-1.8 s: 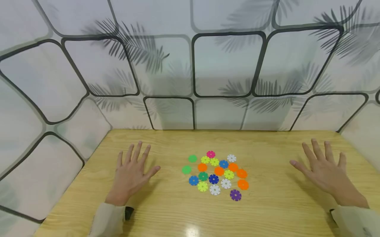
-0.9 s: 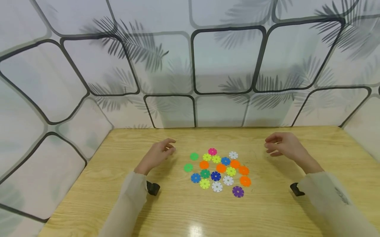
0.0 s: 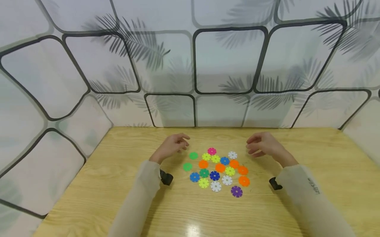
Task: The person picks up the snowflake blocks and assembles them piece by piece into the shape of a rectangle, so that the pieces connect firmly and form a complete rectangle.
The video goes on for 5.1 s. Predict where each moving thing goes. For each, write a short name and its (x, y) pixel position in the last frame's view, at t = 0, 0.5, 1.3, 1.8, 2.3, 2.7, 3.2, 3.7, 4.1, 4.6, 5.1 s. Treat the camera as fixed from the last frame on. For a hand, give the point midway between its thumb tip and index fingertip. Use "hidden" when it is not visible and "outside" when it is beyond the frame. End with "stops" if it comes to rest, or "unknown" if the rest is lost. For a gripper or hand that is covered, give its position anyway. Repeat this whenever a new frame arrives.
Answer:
pink snowflake block: (212, 151) (212, 151) (212, 151) (212, 151) (212, 151) (212, 151) (213, 151) (211, 150) (211, 147) (209, 140) (208, 142)
left hand: (188, 141) (194, 141) (204, 141) (209, 142) (211, 144) (212, 147) (213, 149) (214, 149) (212, 149) (211, 145) (209, 142)
right hand: (246, 144) (240, 146) (235, 148) (235, 148) (234, 151) (233, 151) (232, 152) stops

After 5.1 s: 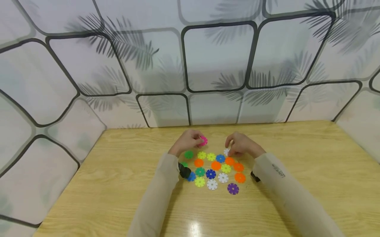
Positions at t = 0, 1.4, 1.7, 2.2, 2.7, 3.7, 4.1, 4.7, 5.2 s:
pink snowflake block: (203, 141) (208, 144) (210, 144) (210, 143) (214, 148) (215, 158) (216, 163) stops
white snowflake block: (228, 152) (229, 141) (227, 141) (223, 146) (223, 148) (222, 157) (221, 162) (223, 156) (223, 158)
left hand: (204, 140) (210, 143) (210, 141) (211, 141) (214, 144) (215, 155) (217, 159) (219, 155) (221, 158)
right hand: (226, 152) (228, 141) (227, 141) (223, 146) (223, 149) (222, 161) (223, 165) (223, 158) (224, 156)

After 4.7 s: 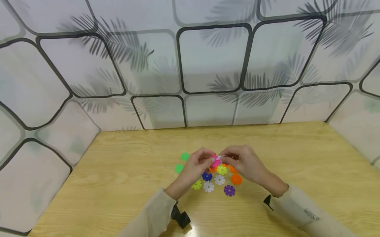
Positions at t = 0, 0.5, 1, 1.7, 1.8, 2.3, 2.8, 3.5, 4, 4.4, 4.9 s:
pink snowflake block: (215, 161) (214, 164) (208, 162) (203, 163) (203, 163) (202, 163) (202, 163) (202, 164) (200, 161) stops
white snowflake block: (220, 157) (220, 159) (215, 158) (210, 161) stops
left hand: (216, 157) (217, 159) (211, 158) (206, 159) stops
right hand: (220, 159) (220, 158) (226, 152) (227, 154) (227, 155) (227, 155) (227, 158) (225, 162) (226, 161) (228, 157) (228, 157)

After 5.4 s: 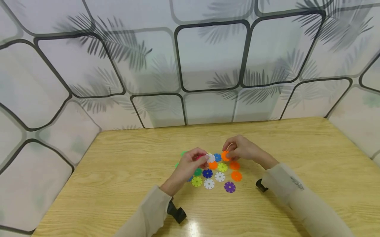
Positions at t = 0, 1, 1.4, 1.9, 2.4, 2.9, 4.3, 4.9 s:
orange snowflake block: (226, 156) (222, 157) (222, 158) (221, 158) (221, 160) (222, 158) (216, 159) (214, 158)
right hand: (225, 154) (221, 156) (220, 156) (219, 156) (221, 159) (220, 157) (216, 157) (222, 155)

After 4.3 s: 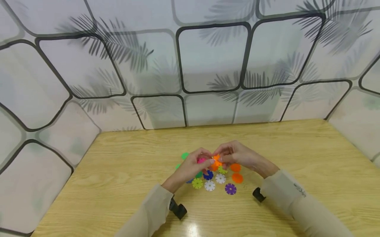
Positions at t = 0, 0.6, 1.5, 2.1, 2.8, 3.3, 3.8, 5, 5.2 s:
orange snowflake block: (236, 168) (236, 168) (236, 168) (236, 168) (236, 168) (235, 167) (235, 165) (237, 162) (235, 160)
right hand: (217, 159) (223, 156) (238, 158) (238, 161) (235, 166) (234, 166) (234, 166) (234, 161) (232, 160)

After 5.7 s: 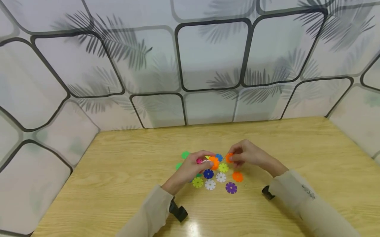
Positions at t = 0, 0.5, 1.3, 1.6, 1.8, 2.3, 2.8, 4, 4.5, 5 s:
orange snowflake block: (230, 158) (227, 158) (223, 158) (223, 158) (222, 158) (221, 158) (221, 157) stops
left hand: (214, 159) (214, 158) (215, 159) (215, 159) (215, 160) (215, 160) (214, 159) (207, 151) (207, 151) (205, 149)
right hand: (228, 159) (226, 160) (222, 161) (221, 161) (221, 162) (220, 163) (220, 160) (223, 159) (226, 161) (224, 163)

